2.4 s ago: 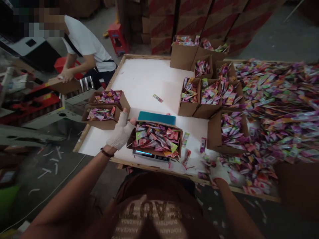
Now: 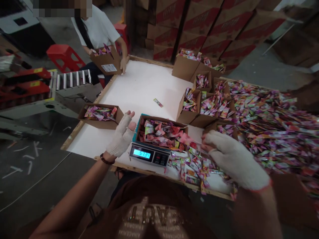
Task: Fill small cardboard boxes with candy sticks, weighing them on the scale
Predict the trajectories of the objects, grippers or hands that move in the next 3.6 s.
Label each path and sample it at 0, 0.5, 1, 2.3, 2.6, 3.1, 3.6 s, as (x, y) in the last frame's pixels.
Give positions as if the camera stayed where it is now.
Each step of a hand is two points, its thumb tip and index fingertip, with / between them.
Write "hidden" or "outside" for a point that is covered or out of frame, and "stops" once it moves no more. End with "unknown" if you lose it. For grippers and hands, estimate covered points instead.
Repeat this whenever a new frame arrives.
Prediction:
left hand: (135, 123)/(134, 112) (132, 121)/(131, 111) (127, 123)/(128, 117) (129, 126)/(129, 120) (130, 125)/(129, 119) (133, 126)/(132, 120) (134, 124)/(132, 118)
right hand: (205, 145)/(202, 149) (187, 139)/(185, 138) (217, 147)/(214, 144) (214, 148)/(210, 150) (175, 135)/(172, 136) (184, 135)/(182, 138) (178, 133)/(174, 135)

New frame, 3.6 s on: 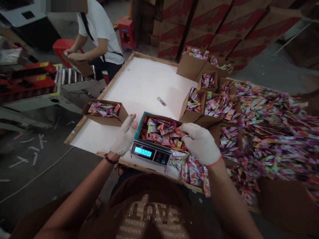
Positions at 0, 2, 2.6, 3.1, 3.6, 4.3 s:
small cardboard box of candy: (163, 133) hidden (106, 105) stops
small cardboard box of purple candy: (228, 141) (224, 141) (178, 126) (164, 132) stops
right hand: (181, 132)/(177, 134) (210, 144)/(208, 142) (188, 146)/(181, 145) (194, 138)/(190, 134) (182, 122)/(182, 120) (181, 163)/(178, 157)

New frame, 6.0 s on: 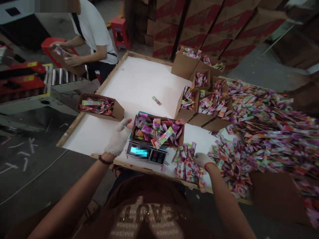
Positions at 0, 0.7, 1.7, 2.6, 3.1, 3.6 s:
small cardboard box of purple candy: (158, 131) (158, 127) (156, 127) (112, 123) (90, 121) (100, 105)
small cardboard box of candy: (187, 103) (187, 103) (187, 103) (186, 103) (185, 103) (161, 126)
left hand: (135, 122)/(133, 121) (140, 126)/(141, 124) (140, 124)/(139, 124) unknown
right hand: (194, 158)/(192, 158) (155, 133)/(151, 133) (192, 164)/(189, 164) (185, 112)/(183, 110) (179, 108)/(182, 108) (175, 137)/(173, 139)

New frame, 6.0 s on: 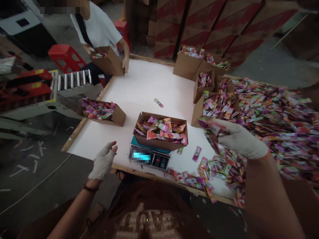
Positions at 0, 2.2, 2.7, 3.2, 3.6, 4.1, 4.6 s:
pink candy stick with barcode: hidden (195, 164) (153, 136) (154, 134) (154, 134) (154, 134) hidden
green candy stick: hidden hidden hidden hidden hidden (188, 140) (205, 127)
right hand: (206, 136)/(199, 131) (197, 170)/(194, 171) (174, 135)/(167, 131) unknown

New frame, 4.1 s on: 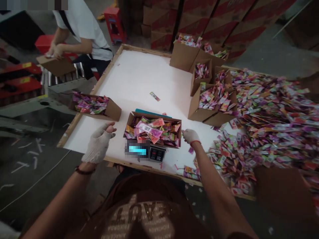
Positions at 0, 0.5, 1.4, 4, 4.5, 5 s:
small cardboard box of candy: (153, 131) (153, 131) (153, 131) hidden (101, 109) (101, 109)
small cardboard box of candy: (203, 104) (203, 104) (203, 104) (195, 103) (152, 120) (152, 125)
green candy stick: (183, 134) (198, 120) (160, 141) hidden hidden hidden
left hand: (115, 125)/(114, 124) (109, 129)/(109, 128) (122, 124)/(121, 118) unknown
right hand: (183, 131)/(182, 135) (190, 125)/(189, 125) (192, 153)/(190, 152) (202, 113)/(201, 111) (167, 134)/(159, 133) (169, 117)/(155, 112)

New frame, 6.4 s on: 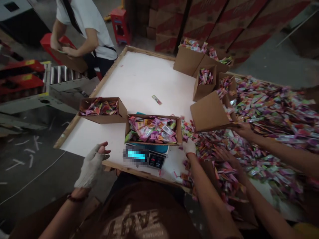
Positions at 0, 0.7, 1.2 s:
left hand: (106, 144)/(108, 143) (103, 149)/(103, 148) (112, 143)/(113, 141)
right hand: (183, 137)/(183, 137) (180, 131)/(180, 132) (185, 142)/(185, 144)

